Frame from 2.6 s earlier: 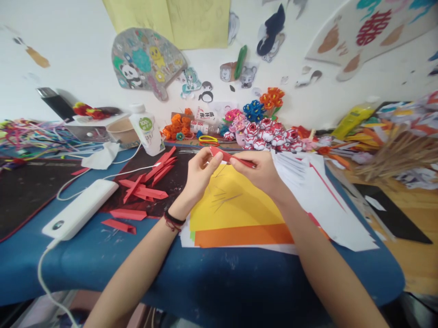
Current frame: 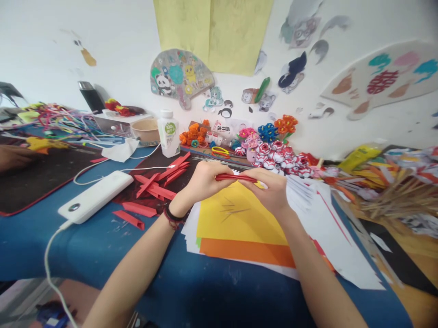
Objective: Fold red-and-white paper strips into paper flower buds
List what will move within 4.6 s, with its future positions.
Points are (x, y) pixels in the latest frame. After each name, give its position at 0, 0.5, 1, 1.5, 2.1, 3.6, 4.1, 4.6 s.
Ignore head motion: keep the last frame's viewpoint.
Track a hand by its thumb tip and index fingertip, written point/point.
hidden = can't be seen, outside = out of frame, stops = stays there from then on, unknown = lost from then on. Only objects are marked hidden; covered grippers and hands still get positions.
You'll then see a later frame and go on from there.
bundle of folded red-and-white paper strips: (236, 178) (237, 178) (236, 179) (238, 181) (245, 172) (238, 164) (236, 165) (231, 180)
left hand: (237, 179)/(233, 180) (239, 182)/(233, 183) (236, 185)/(232, 185) (239, 188)/(234, 186) (246, 180)/(243, 177) (242, 169)/(237, 168) (239, 169)/(232, 174) (232, 177)/(228, 185)
right hand: (241, 179)/(238, 179) (241, 181)/(240, 181) (238, 183)/(236, 182) (236, 183)/(235, 186) (246, 173)/(243, 176) (243, 174)/(238, 173) (237, 183)/(234, 172) (242, 205)/(222, 201)

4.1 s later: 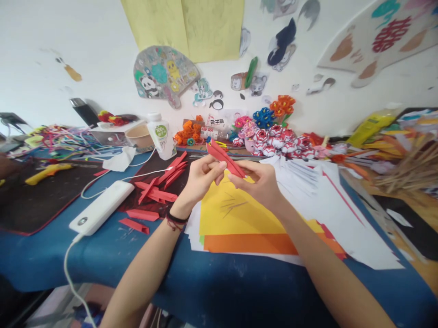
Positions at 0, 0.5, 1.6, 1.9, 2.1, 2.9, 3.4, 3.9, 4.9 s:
bundle of folded red-and-white paper strips: (226, 159) (220, 177) (223, 160) (225, 162) (227, 161) (226, 160) (233, 162) (236, 162) (232, 164)
left hand: (228, 164)/(224, 169) (221, 174)/(221, 182) (226, 160)/(224, 175) (228, 163)/(225, 179) (229, 162)/(227, 178) (230, 161)/(228, 174) (239, 165)/(235, 177) (240, 167)/(237, 177) (234, 165)/(232, 172)
right hand: (229, 178)/(226, 167) (230, 202)/(214, 199) (226, 168)/(228, 162) (229, 166)/(230, 166) (232, 165)/(231, 165) (234, 162)/(231, 167) (235, 164)/(239, 178) (238, 164)/(242, 176) (230, 171)/(236, 179)

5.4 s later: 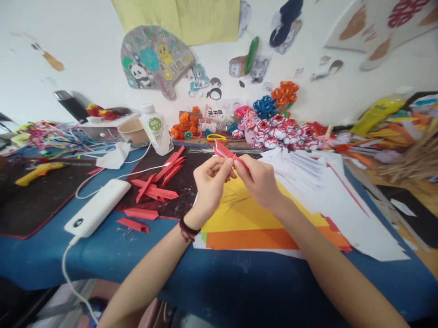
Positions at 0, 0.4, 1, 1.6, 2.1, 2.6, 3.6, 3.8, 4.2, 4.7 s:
bundle of folded red-and-white paper strips: (231, 156) (235, 157) (242, 161) (240, 160) (236, 164) (236, 162) (242, 161) (242, 162) (240, 162) (243, 156)
left hand: (235, 159)/(233, 167) (237, 160)/(234, 169) (242, 165)/(242, 174) (235, 154)/(236, 160) (236, 151)/(232, 165) (233, 148)/(228, 166) (239, 171)/(234, 148) (237, 168)/(235, 157) (236, 166)/(233, 155) (250, 171)/(245, 181)
right hand: (235, 162)/(241, 175) (239, 158)/(239, 169) (244, 161)/(246, 174) (242, 167)/(248, 175) (240, 171)/(246, 180) (240, 166)/(240, 172) (244, 161)/(244, 169) (243, 161)/(242, 169) (242, 161)/(242, 170) (246, 156)/(246, 165)

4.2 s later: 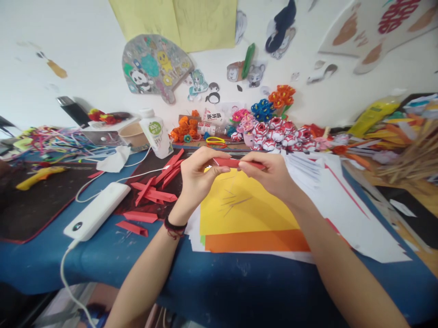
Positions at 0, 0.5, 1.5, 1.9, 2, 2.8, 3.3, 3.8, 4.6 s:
bundle of folded red-and-white paper strips: (237, 164) (240, 158) (240, 159) (242, 158) (241, 157) (243, 172) (229, 199) (238, 165) (236, 159)
left hand: (233, 167)/(230, 157) (247, 173)/(243, 182) (243, 175)/(240, 187) (243, 175)/(237, 190) (243, 176)/(236, 190) (243, 177)/(241, 179) (229, 184)/(224, 189) (235, 169)/(234, 179) (236, 164)/(237, 170)
right hand: (239, 163)/(239, 172) (243, 158)/(244, 166) (241, 159)/(245, 171) (242, 160)/(243, 169) (242, 161)/(241, 166) (242, 172)/(245, 181) (232, 198)/(247, 203) (236, 166)/(240, 174) (236, 160)/(235, 168)

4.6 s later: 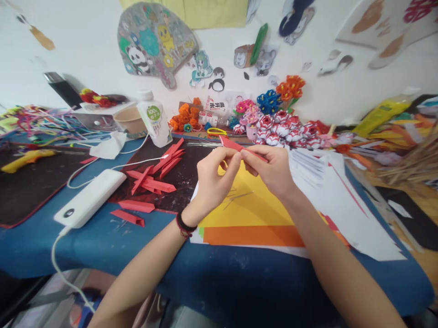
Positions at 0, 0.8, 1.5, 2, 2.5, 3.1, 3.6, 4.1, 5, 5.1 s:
left hand: (241, 155)/(242, 162) (234, 156)/(234, 167) (236, 157)/(234, 169) (249, 156)/(244, 169) (247, 159)/(244, 171) (244, 160)/(241, 171) (244, 162)/(244, 169) (246, 161)/(241, 169) (247, 162)/(243, 173) (248, 162)/(243, 174)
right hand: (242, 151)/(240, 160) (234, 157)/(233, 165) (238, 158)/(238, 166) (244, 155)/(245, 166) (244, 155)/(250, 170) (244, 154)/(249, 169) (247, 153)/(250, 171) (247, 148)/(250, 165) stops

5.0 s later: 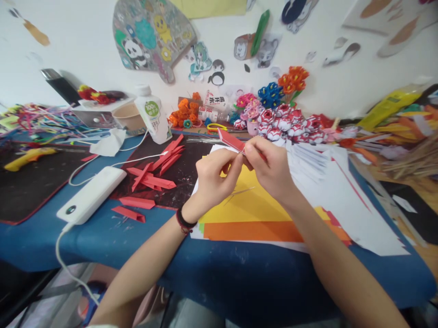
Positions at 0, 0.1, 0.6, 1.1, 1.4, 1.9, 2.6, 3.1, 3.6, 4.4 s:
left hand: (246, 156)/(243, 168) (247, 156)/(243, 169) (247, 155)/(239, 168) (245, 155)/(238, 171) (247, 156)/(240, 171) (249, 153)/(245, 168) (250, 155)/(244, 169) (251, 156)/(243, 172) (250, 153)/(244, 168) (255, 159)/(246, 173)
right hand: (245, 143)/(248, 160) (245, 144)/(248, 161) (241, 149)/(240, 157) (241, 151)/(242, 159) (242, 148)/(244, 161) (242, 147)/(243, 156) (245, 155)/(244, 159) (245, 156)/(248, 161) (243, 154)/(249, 160) (249, 142)/(256, 164)

